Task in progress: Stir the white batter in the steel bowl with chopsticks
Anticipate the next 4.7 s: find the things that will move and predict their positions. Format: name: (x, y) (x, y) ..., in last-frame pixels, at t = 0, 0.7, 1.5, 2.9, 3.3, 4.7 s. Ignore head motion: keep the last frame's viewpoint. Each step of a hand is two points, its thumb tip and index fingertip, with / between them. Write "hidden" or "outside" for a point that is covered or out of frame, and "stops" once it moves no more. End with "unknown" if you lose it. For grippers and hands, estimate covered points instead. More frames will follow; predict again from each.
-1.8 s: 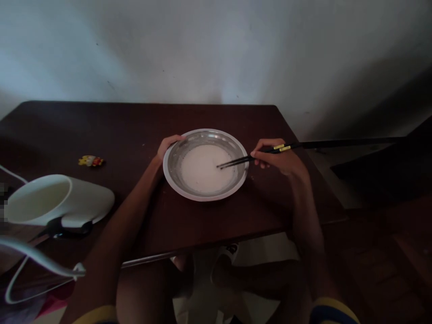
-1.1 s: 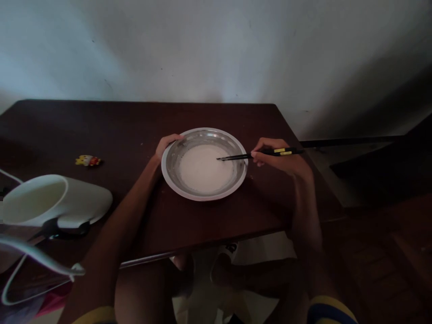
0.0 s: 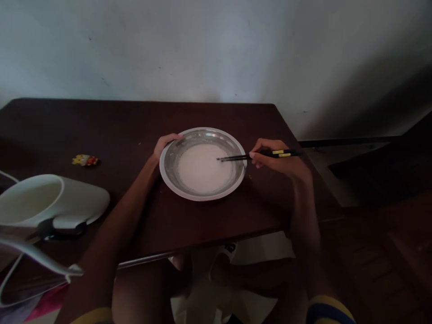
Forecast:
pair of black chopsticks with gold bands: (261, 156) (257, 154) (257, 167) (258, 156) (259, 155) (244, 160)
right hand: (242, 158)/(248, 160) (242, 156)/(248, 159) (238, 166)/(244, 168) (241, 157)/(248, 160) (241, 158)/(245, 161) (238, 162)/(241, 163)

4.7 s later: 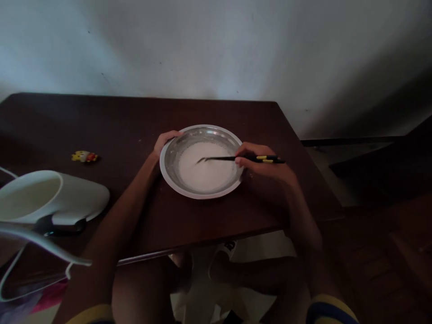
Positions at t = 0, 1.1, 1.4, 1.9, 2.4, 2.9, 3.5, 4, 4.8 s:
pair of black chopsticks with gold bands: (244, 159) (244, 164) (245, 170) (254, 156) (252, 167) (239, 167) (261, 154) (247, 166) (245, 167)
right hand: (239, 161)/(241, 162) (239, 164)/(236, 164) (237, 169)/(237, 170) (240, 156)/(242, 161) (236, 168)/(239, 170) (230, 170)/(235, 170) (238, 156)/(245, 158) (235, 168)/(241, 166) (229, 166)/(239, 168)

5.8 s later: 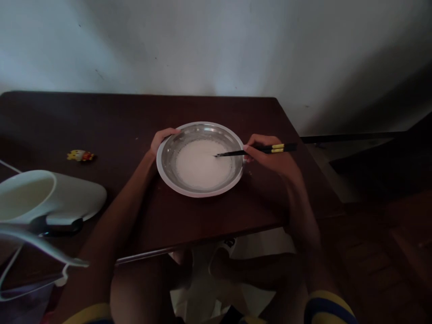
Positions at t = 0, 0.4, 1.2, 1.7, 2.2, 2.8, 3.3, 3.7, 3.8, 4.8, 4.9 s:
pair of black chopsticks with gold bands: (257, 151) (261, 153) (243, 166) (244, 154) (251, 158) (251, 153) (234, 162) (238, 167) (238, 160) (242, 158) (253, 150)
right hand: (232, 152)/(241, 158) (233, 155)/(243, 160) (230, 163)/(237, 167) (232, 156)/(238, 159) (231, 159)/(238, 162) (232, 156)/(241, 158) (227, 161)/(229, 163) (230, 166)/(235, 170) (227, 161)/(229, 164) (231, 155)/(235, 161) (238, 149)/(242, 156)

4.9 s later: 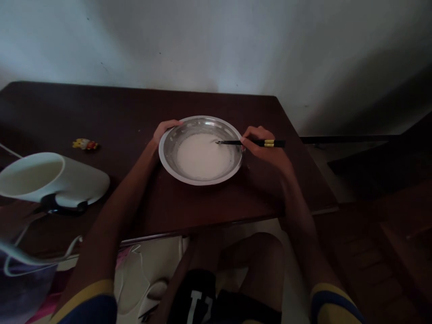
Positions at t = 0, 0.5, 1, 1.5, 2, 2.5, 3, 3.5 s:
pair of black chopsticks with gold bands: (251, 143) (258, 145) (256, 150) (244, 152) (254, 148) (236, 158) (243, 145) (240, 160)
right hand: (236, 142)/(241, 149) (237, 147)/(243, 151) (237, 151)/(242, 155) (233, 151)/(234, 155) (238, 148)/(240, 152) (230, 153)/(230, 158) (234, 147)/(232, 150) (231, 154)/(227, 157)

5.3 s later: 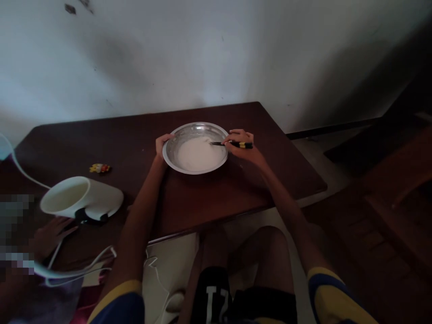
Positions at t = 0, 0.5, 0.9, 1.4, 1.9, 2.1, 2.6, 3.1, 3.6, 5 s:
pair of black chopsticks with gold bands: (232, 144) (236, 142) (236, 136) (234, 139) (228, 143) (224, 142) (224, 141) (226, 137) (225, 139) hidden
right hand: (225, 146)/(221, 149) (221, 142)/(220, 147) (222, 136)/(219, 141) (221, 139)/(218, 145) (219, 141)/(218, 146) (217, 140)/(215, 146) (216, 139)/(214, 144) (217, 136)/(215, 140) (217, 138)/(217, 145) unknown

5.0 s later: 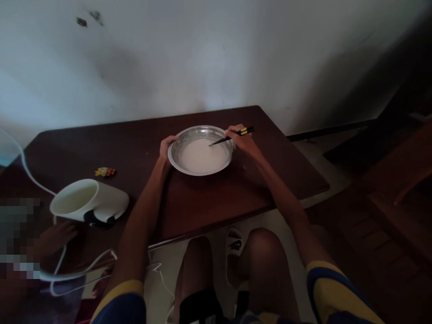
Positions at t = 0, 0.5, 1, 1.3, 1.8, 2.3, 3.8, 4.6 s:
pair of black chopsticks with gold bands: hidden (226, 140) (226, 137) (234, 139) (226, 147) (224, 146) (221, 152) (226, 148)
left hand: (178, 138)/(185, 134) (179, 138)/(180, 137) (177, 135)/(180, 136) (176, 137)/(179, 136) (175, 141)/(177, 140) stops

